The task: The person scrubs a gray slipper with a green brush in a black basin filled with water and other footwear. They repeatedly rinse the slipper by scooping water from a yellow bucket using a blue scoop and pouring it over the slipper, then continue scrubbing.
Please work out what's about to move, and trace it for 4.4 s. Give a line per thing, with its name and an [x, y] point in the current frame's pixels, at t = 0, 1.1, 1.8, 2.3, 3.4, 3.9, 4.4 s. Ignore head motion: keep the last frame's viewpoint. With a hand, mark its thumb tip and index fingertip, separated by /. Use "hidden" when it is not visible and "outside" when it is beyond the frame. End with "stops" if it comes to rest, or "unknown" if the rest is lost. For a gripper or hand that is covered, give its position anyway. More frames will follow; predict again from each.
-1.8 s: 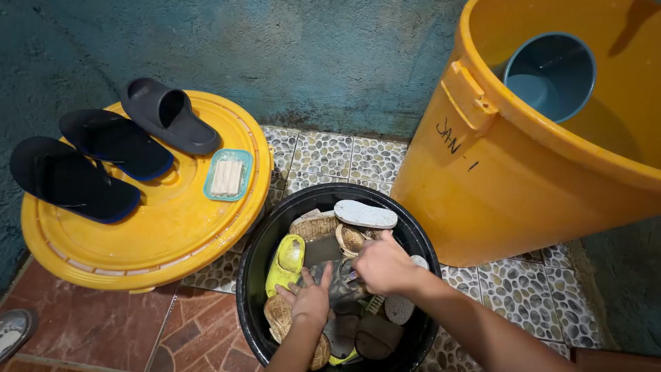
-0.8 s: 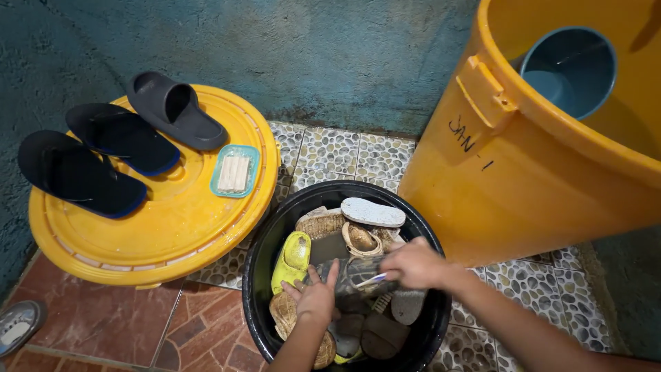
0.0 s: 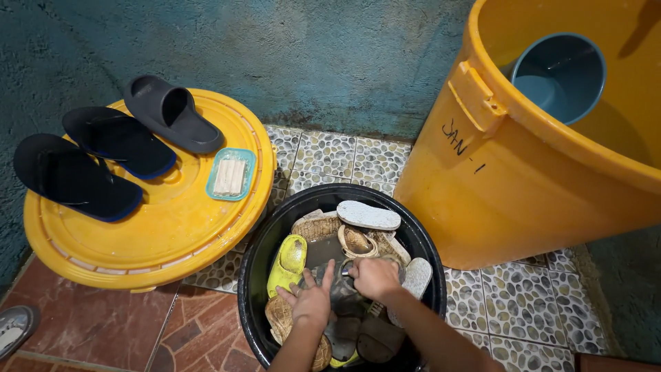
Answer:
wet gray slide slipper: [342, 283] [347, 281] [349, 281] [343, 283] [348, 281] [349, 282] [361, 282]
white and purple toothbrush: [347, 274] [368, 287] [377, 280] [350, 274] [370, 281] [367, 267] [374, 300]
left hand: [333, 319]/[329, 262] [335, 321]/[330, 259] [336, 320]/[331, 259] [335, 321]/[331, 260] [337, 319]/[330, 260] [335, 318]/[330, 260] [355, 322]/[344, 254]
right hand: [353, 272]/[355, 272] [375, 288]/[381, 291] [386, 281]/[394, 283] [363, 274]/[368, 273] [373, 281]/[380, 278] [377, 268]/[383, 266] [382, 301]/[391, 301]

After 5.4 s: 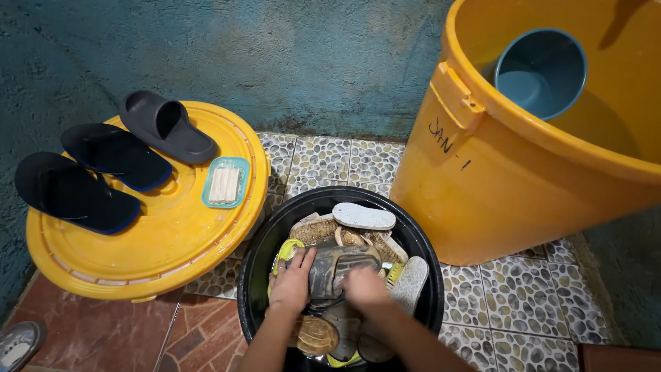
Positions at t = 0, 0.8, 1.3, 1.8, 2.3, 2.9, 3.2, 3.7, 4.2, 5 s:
wet gray slide slipper: [333, 271] [331, 270] [330, 270] [329, 271] [332, 271] [330, 271] [331, 271] [331, 269] [334, 269] [392, 259]
white and purple toothbrush: [342, 284] [365, 267] [356, 265] [358, 279] [341, 289] [351, 284] [387, 255] [392, 272] [402, 264] [441, 279]
left hand: [299, 290]/[313, 249] [298, 291]/[312, 247] [296, 292]/[313, 248] [297, 293]/[312, 250] [298, 295]/[312, 249] [297, 288]/[313, 249] [295, 288]/[313, 249] [298, 284]/[314, 248] [297, 287]/[314, 249] [403, 172]/[396, 180]
right hand: [343, 284]/[349, 287] [373, 269]/[380, 275] [355, 271]/[363, 276] [366, 277]/[375, 278] [353, 292]/[360, 291] [361, 290]/[367, 289] [399, 257]/[404, 260] [402, 282]/[409, 283] [417, 263]/[420, 265] [458, 141]/[462, 164]

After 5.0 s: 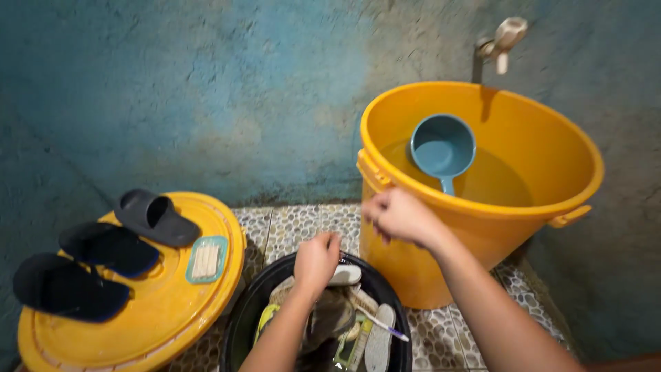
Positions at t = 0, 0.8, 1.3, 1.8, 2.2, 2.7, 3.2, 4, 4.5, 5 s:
green scrub brush: [353, 342] [353, 342] [353, 342] [353, 342] [354, 337] [356, 331] [308, 317] [288, 309] [311, 256] [314, 271]
blue water scoop: [443, 147] [434, 155] [421, 122] [387, 72] [323, 201] [350, 262] [330, 260] [331, 241] [394, 99] [447, 171]
left hand: [337, 235]/[335, 241] [352, 100]/[350, 106] [308, 183]/[306, 190] [362, 371]/[363, 358] outside/[356, 352] [357, 356]/[363, 350] [309, 296]/[309, 291] [295, 292]/[291, 284] [304, 245]/[303, 241] [305, 248]/[300, 247]
right hand: [365, 208]/[373, 225] [448, 160]/[461, 156] [458, 109]/[460, 100] [437, 61]/[435, 61] [366, 178]/[362, 168] [380, 229]/[371, 221] [350, 228]/[340, 213] [355, 213]/[345, 195] [441, 112]/[443, 100] [480, 161]/[471, 159]

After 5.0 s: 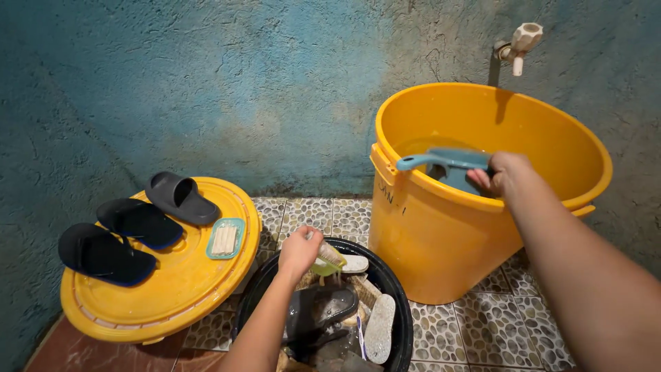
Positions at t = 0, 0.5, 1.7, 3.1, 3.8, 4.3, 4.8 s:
green scrub brush: [326, 257] [314, 245] [298, 308] [339, 303] [345, 304] [356, 293] [349, 287]
blue water scoop: [458, 170] [335, 173] stops
left hand: [319, 233]/[314, 233] [316, 249]/[296, 237] [293, 338]/[277, 314] [307, 328]/[278, 310] [305, 329]/[276, 309] [305, 332]/[276, 313] [307, 339]/[278, 316]
right hand: [490, 162]/[482, 159] [368, 199]/[360, 188] [295, 341]/[305, 318] [329, 322]/[338, 306] [345, 309]/[354, 312] [343, 303]/[348, 296] [335, 301]/[339, 302]

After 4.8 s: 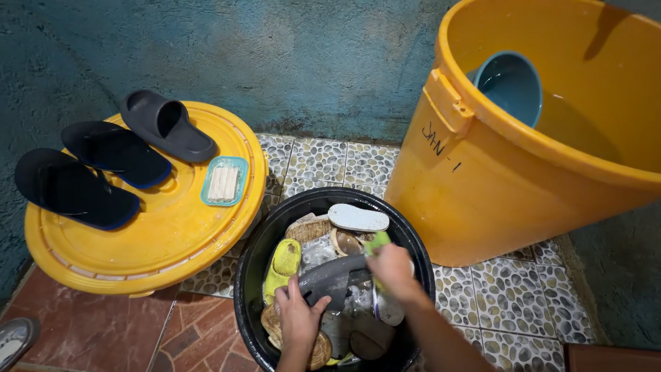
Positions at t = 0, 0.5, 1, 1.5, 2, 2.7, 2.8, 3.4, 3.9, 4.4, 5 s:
wet gray slide slipper: [330, 277] [330, 280] [331, 280] [338, 274] [333, 274] [347, 266] [351, 269] [328, 282] [349, 268] [336, 271] [335, 269]
green scrub brush: [378, 248] [376, 245] [371, 246] [335, 266] [339, 289] [326, 252] [322, 246] [329, 241] [327, 251] [341, 261] [333, 295]
left hand: [328, 302]/[294, 276] [330, 305]/[294, 277] [330, 302]/[296, 275] [324, 299]/[294, 268] [323, 299]/[290, 270] [310, 289]/[301, 286] [309, 286]/[300, 285] [312, 278]/[300, 271] [313, 280]/[302, 274] [310, 295]/[309, 286] [305, 295]/[310, 292]
right hand: [362, 262]/[365, 263] [362, 258]/[366, 252] [361, 261]/[362, 258] [331, 286]/[332, 266] [333, 307]/[329, 284] [320, 271]/[319, 262] [317, 265]/[317, 258] [321, 255]/[324, 254] [324, 265]/[333, 264] [332, 276]/[336, 263] [331, 308]/[339, 294]

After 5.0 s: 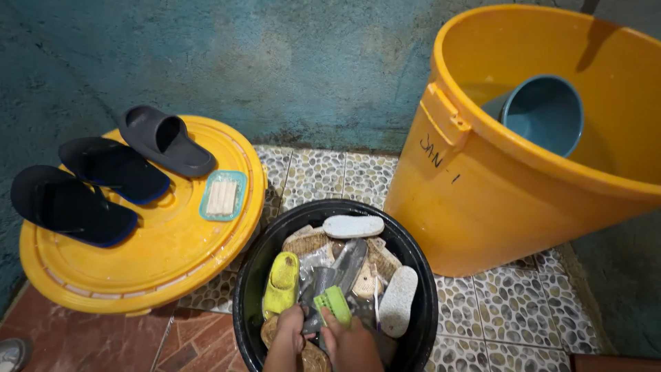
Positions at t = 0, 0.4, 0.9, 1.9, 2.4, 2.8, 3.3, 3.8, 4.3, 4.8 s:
wet gray slide slipper: [335, 279] [332, 278] [332, 275] [332, 277] [333, 275] [329, 281] [348, 299] [342, 287] [320, 284] [332, 282]
green scrub brush: [333, 307] [342, 293] [329, 304] [328, 317] [328, 304] [393, 251] [376, 251] [342, 247] [326, 265] [352, 269]
left hand: [305, 307]/[309, 304] [308, 307]/[311, 302] [305, 306]/[306, 301] [303, 306]/[309, 312] [304, 305]/[311, 305] [301, 308]/[298, 292] [340, 294]/[324, 251] [334, 274]/[327, 256] [314, 281]/[308, 263] [327, 275]/[321, 259]
right hand: [331, 320]/[339, 305] [339, 302]/[348, 304] [323, 324]/[320, 305] [338, 302]/[345, 288] [327, 321]/[328, 306] [376, 244]/[384, 242] [359, 284]/[364, 260] [335, 257]/[343, 231] [325, 271]/[327, 256] [344, 267]/[347, 252]

